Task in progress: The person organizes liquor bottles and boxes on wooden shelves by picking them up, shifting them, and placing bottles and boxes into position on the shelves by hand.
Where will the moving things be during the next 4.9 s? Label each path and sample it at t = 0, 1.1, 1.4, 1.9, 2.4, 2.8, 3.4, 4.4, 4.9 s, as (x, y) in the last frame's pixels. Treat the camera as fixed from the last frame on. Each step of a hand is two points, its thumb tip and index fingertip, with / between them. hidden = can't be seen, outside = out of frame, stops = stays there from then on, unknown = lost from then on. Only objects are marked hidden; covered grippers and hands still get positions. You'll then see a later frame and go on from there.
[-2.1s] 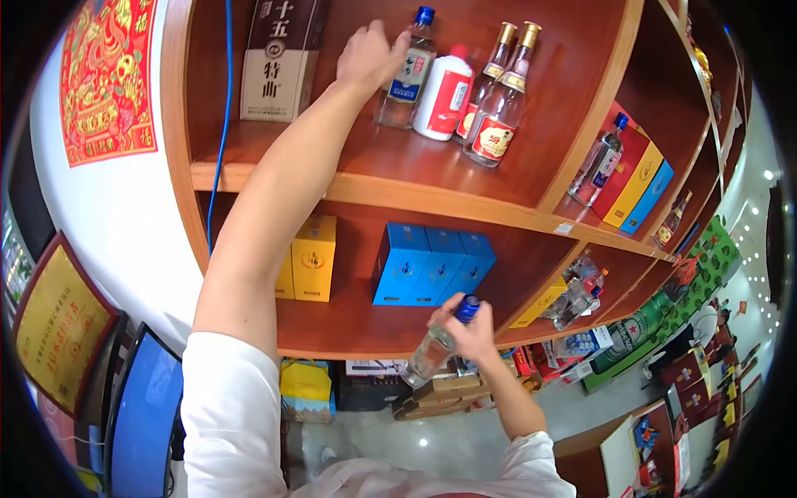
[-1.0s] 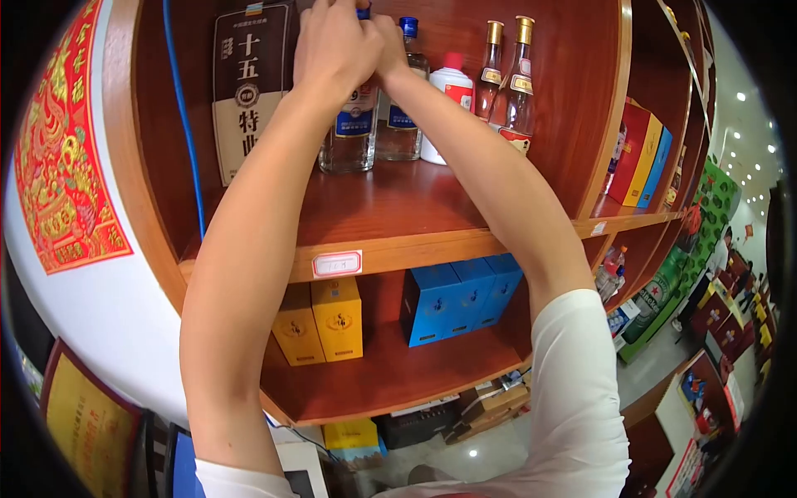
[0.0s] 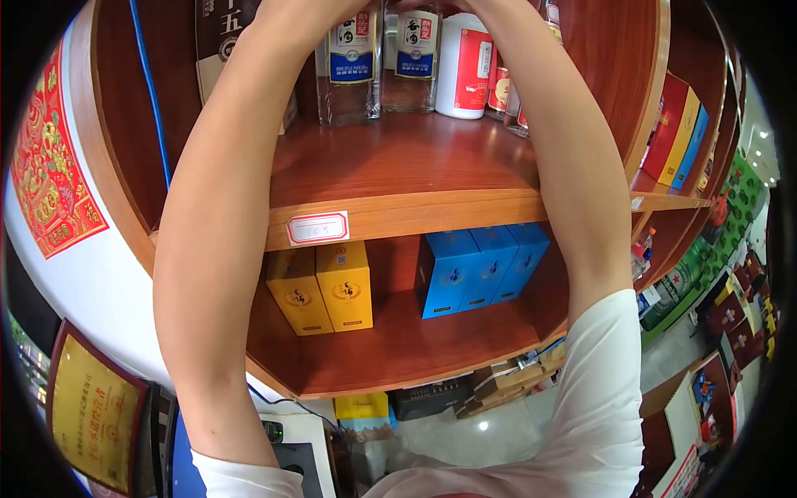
clear liquor bottle with blue cap and blue-white label: (350, 60) (350, 66) (350, 60) (328, 45) (334, 42) (337, 20) (338, 26) hidden hidden
clear liquor bottle with blue cap and blue-white label: (412, 52) (414, 52) (414, 55) (402, 55) (395, 65) (390, 57) (387, 47) hidden hidden
left hand: outside (352, 49)/outside (369, 65)/(364, 13) (346, 60)/(362, 21) (402, 63)/(395, 11) (386, 78)/(415, 27) (387, 85)/(418, 41) unknown
right hand: outside outside outside outside/(413, 0) outside outside outside unknown

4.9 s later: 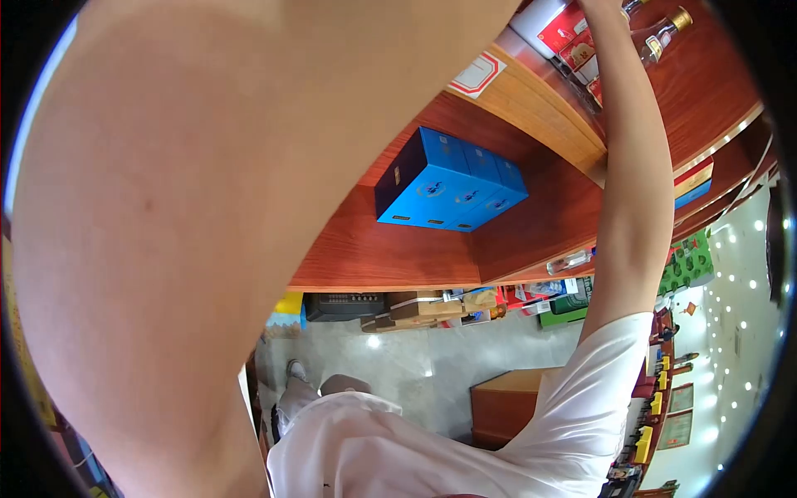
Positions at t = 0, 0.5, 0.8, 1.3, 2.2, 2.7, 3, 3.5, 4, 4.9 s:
tall yellow liquor box: (694, 183) (694, 183) (694, 183) (694, 183) (679, 211) (684, 230) (686, 242) (689, 262) (624, 366) (308, 223)
tall blue liquor box: (694, 194) (694, 194) (694, 194) (694, 194) (683, 229) (687, 245) (689, 254) (692, 270) (628, 350) (457, 251)

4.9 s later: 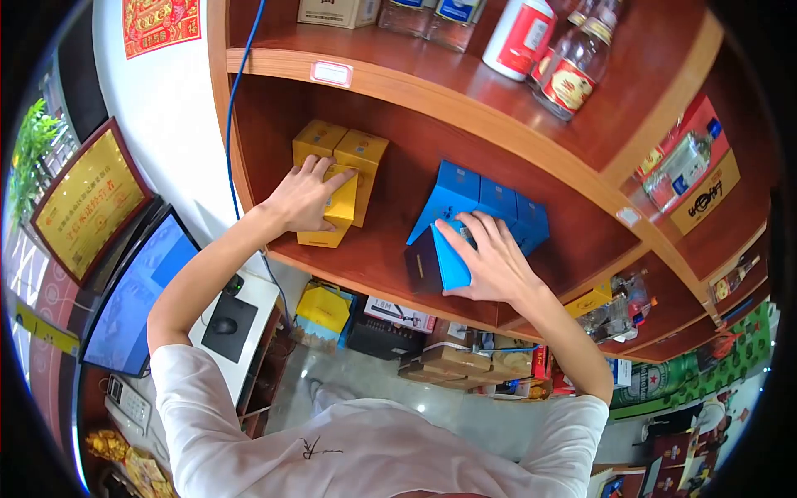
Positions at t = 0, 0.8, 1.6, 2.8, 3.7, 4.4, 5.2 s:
tall yellow liquor box: (329, 208) (298, 196) (307, 195) (410, 222) (395, 191) stops
tall blue liquor box: (443, 258) (401, 192) (441, 262) (510, 278) (516, 271) stops
left hand: (329, 227)/(352, 169) (298, 196)/(321, 175) (297, 204)/(330, 176) (413, 223)/(449, 179) (411, 279)/(410, 254) (413, 264)/(413, 251) (401, 259)/(410, 245)
right hand: (452, 290)/(442, 222) (392, 203)/(405, 141) (445, 278)/(455, 210) (509, 290)/(530, 241) (462, 304)/(470, 309) (475, 289)/(478, 304) (475, 290)/(476, 306)

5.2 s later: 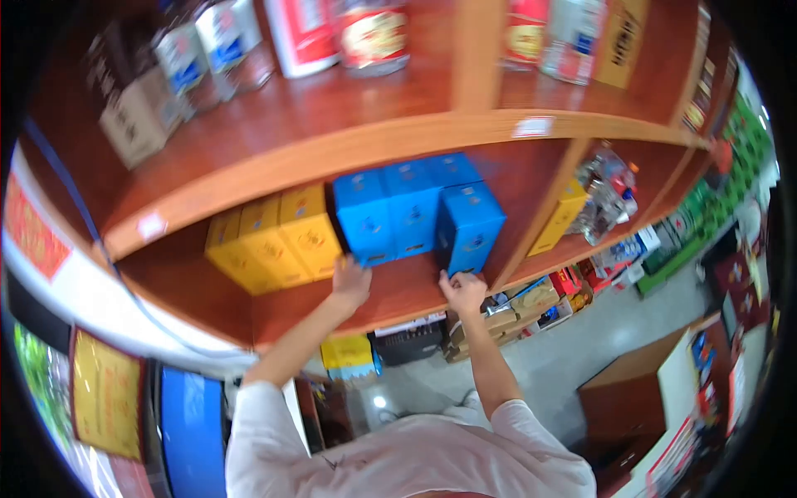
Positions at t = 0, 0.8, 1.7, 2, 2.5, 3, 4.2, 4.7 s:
clear liquor bottle with blue cap and blue-white label: (574, 37) (574, 37) (574, 37) (574, 37) (572, 23) (594, 29) (114, 40) (177, 61)
left hand: (363, 285)/(363, 267) (547, 332)/(547, 329) (470, 284)/(468, 283) (471, 284)/(469, 284) (469, 286)/(466, 285) (472, 287)/(469, 285) (154, 65)/(168, 45) (149, 85)/(153, 70)
right hand: (444, 273)/(455, 286) (508, 372)/(508, 368) (598, 319)/(599, 313) (675, 173)/(677, 161) (555, 11)/outside (586, 16)/outside unknown

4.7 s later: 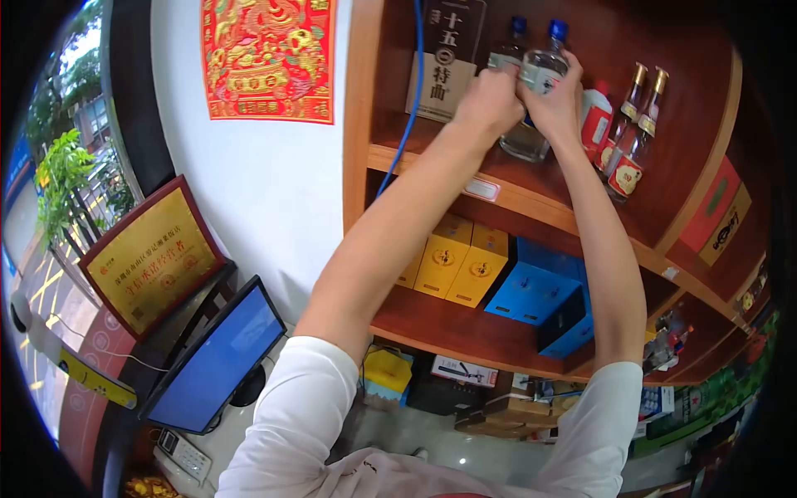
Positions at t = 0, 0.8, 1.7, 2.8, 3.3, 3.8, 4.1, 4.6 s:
clear liquor bottle with blue cap and blue-white label: (537, 96) (523, 96) (517, 86) (508, 83) (520, 83) (529, 83) stops
clear gold-capped bottle with red and yellow label: (687, 201) (687, 201) (687, 201) (687, 201) (687, 201) (686, 198) (690, 198) (725, 241)
left hand: (511, 89)/(510, 78) (524, 113)/(501, 75) (520, 116)/(502, 73) (510, 107)/(492, 90) (529, 112)/(514, 105) (585, 140)/(571, 114) (596, 149)/(570, 93) (605, 143)/(590, 118)
right hand: (512, 80)/(568, 52) (520, 100)/(530, 99) (529, 110)/(571, 83) (537, 110)/(566, 85) (743, 167)/(744, 164) (689, 174)/(701, 174) (692, 171)/(704, 176) (734, 214)/(734, 216)

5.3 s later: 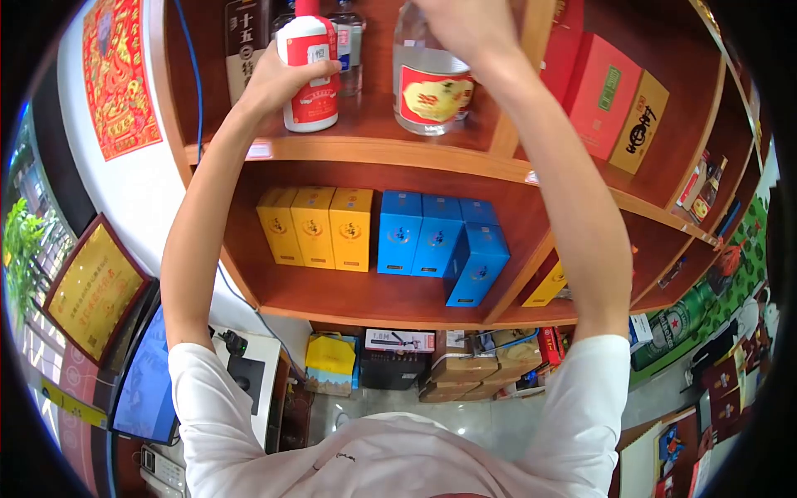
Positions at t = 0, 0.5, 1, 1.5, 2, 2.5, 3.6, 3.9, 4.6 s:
clear gold-capped bottle with red and yellow label: (435, 65) (397, 60) (377, 58) (400, 58) (400, 50) (434, 51) hidden hidden hidden
white bottle with red cap and red label: (309, 70) (280, 69) (276, 70) (281, 70) (273, 71) (250, 107) (616, 386) (637, 366) (716, 239)
left hand: (337, 68)/(325, 52) (306, 67)/(298, 57) (302, 66)/(291, 55) (301, 68)/(285, 56) (298, 72)/(279, 52) (259, 107)/(251, 77) (627, 393)/(625, 375) (646, 369)/(638, 352) (718, 243)/(714, 222)
right hand: outside (371, 19)/(393, 23) (366, 40)/(382, 13) (387, 71)/(383, 51) (388, 71)/(393, 60) (470, 371)/(469, 368) (607, 403)/(600, 390) (632, 380)/(631, 366) (665, 343)/(663, 322)

